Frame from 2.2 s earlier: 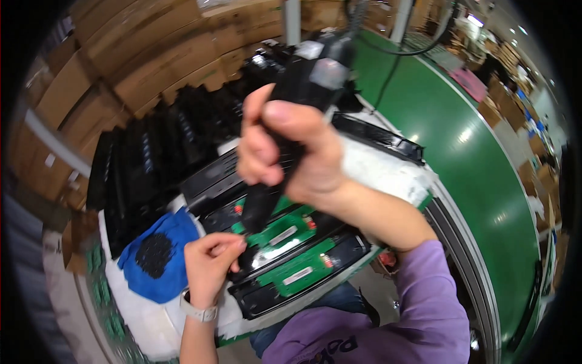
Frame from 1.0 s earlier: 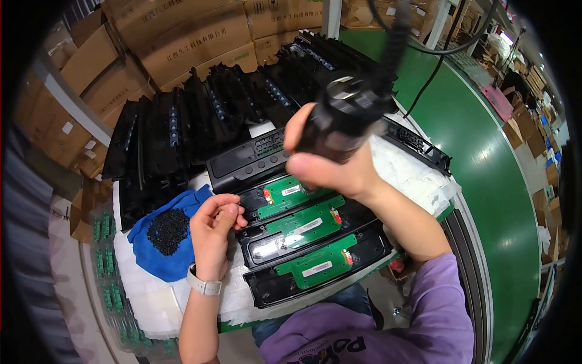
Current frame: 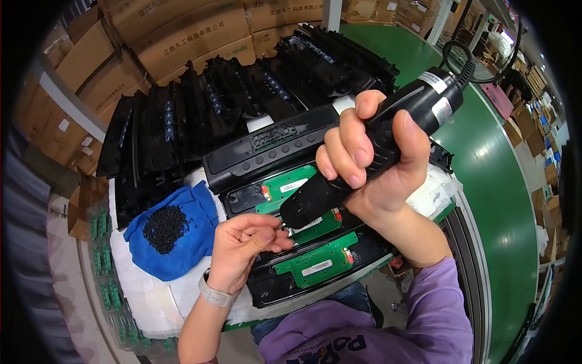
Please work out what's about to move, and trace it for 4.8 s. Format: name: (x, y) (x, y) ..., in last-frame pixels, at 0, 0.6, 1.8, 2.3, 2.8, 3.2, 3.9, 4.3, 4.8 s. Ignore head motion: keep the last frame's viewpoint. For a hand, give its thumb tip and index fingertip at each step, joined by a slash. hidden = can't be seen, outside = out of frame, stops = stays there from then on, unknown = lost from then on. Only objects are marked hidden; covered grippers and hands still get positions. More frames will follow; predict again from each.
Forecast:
black electric screwdriver: (375, 147) (360, 129) (397, 149) (381, 159) (365, 123) (349, 128) (378, 141) (376, 151) (358, 135)
left hand: (272, 230)/(280, 222) (226, 203)/(234, 196) (254, 216)/(256, 216) (273, 226)/(273, 233) (246, 208)/(257, 203) (233, 205)/(242, 203) (265, 216)/(265, 218) (277, 228)/(274, 228) (275, 240)/(267, 215)
right hand: (413, 109)/(366, 103) (329, 145)/(326, 130) (436, 134)/(397, 112) (426, 135)/(385, 119) (340, 128)/(327, 121) (312, 148)/(311, 135) (371, 148)/(337, 128) (411, 114)/(378, 105) (371, 89)/(342, 91)

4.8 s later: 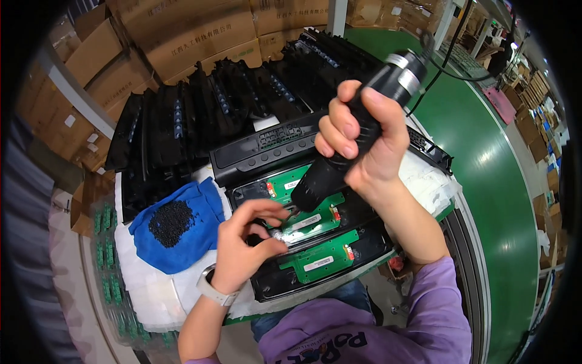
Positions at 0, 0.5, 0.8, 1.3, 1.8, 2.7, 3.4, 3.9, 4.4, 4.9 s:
black electric screwdriver: (358, 133) (342, 99) (340, 99) (315, 97) (371, 128) (375, 148) (346, 143) (358, 142) (371, 148) (357, 148)
left hand: (279, 233)/(272, 209) (174, 233)/(166, 228) (168, 223)/(166, 221) (190, 196)/(201, 201) (270, 211)/(280, 210) (280, 223)/(284, 217) (282, 229)/(287, 220) (284, 228)/(287, 221) (285, 234)/(287, 225) (275, 223)/(281, 219)
right hand: (370, 91)/(344, 93) (317, 94)/(313, 91) (308, 96)/(310, 96) (287, 106)/(295, 109) (365, 121)/(346, 109) (409, 124)/(368, 113) (307, 170)/(312, 154) (331, 165)/(323, 146) (384, 118)/(360, 121) (364, 108)/(343, 115)

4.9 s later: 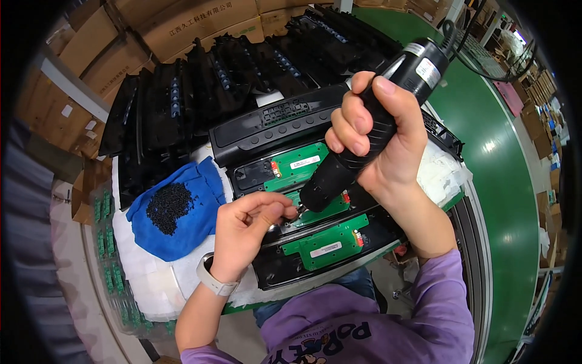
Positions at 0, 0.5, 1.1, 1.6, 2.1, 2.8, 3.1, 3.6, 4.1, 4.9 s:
black electric screwdriver: (375, 126) (341, 125) (342, 126) (390, 131) (404, 102) (390, 91) (376, 97) (431, 116) (419, 128) (396, 132)
left hand: (279, 206)/(287, 202) (271, 196)/(277, 195) (266, 193)/(270, 186) (279, 212)/(280, 203) (260, 215)/(246, 178) (159, 212)/(157, 210) (178, 194)/(182, 193) (278, 180)/(286, 178) (295, 208)/(299, 201) (302, 226)/(300, 222)
right hand: (383, 82)/(359, 88) (292, 147)/(299, 131) (306, 156)/(300, 134) (431, 98)/(394, 86) (413, 84)/(385, 80) (352, 104)/(354, 95) (336, 123)/(344, 109) (461, 107)/(425, 87) (455, 115)/(420, 94) (414, 107)/(365, 104)

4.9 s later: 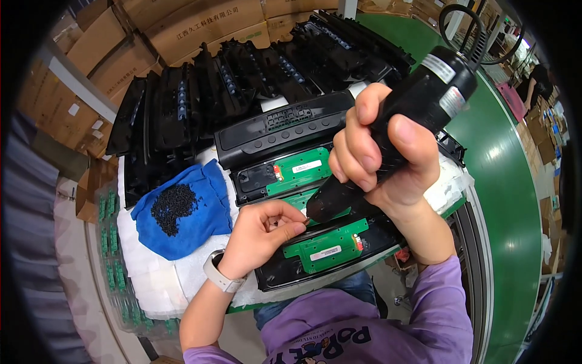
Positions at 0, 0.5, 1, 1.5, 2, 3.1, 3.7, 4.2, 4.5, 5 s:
black electric screwdriver: (391, 136) (384, 130) (362, 156) (382, 148) (393, 142) (340, 178) (357, 165) (401, 151) (401, 151) (395, 151)
left hand: (302, 229)/(301, 225) (277, 200)/(283, 200) (287, 208)/(289, 199) (286, 208)/(291, 197) (293, 220)/(295, 209) (251, 185)/(264, 181) (266, 191)/(262, 186) (281, 203)/(285, 210) (278, 199)/(285, 209) (284, 206)/(289, 216)
right hand: (409, 111)/(362, 109) (377, 127)/(347, 123) (315, 200)/(320, 171) (355, 178)/(338, 154) (424, 108)/(391, 101) (287, 226)/(294, 191) (330, 204)/(314, 170) (468, 117)/(419, 94) (467, 119)/(419, 92) (443, 126)/(395, 106)

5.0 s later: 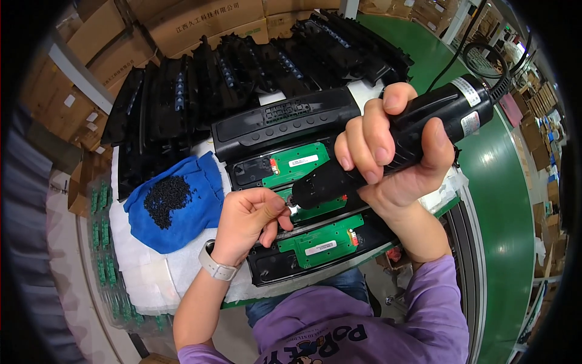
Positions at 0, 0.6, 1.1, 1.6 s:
black electric screwdriver: (396, 142) (407, 103) (403, 102) (388, 107)
left hand: (281, 199)/(285, 209) (257, 189)/(259, 179) (256, 181)/(267, 179) (269, 189)/(274, 188)
right hand: (442, 120)/(397, 98) (388, 97)/(372, 92) (380, 98)/(369, 93) (357, 121)/(360, 115)

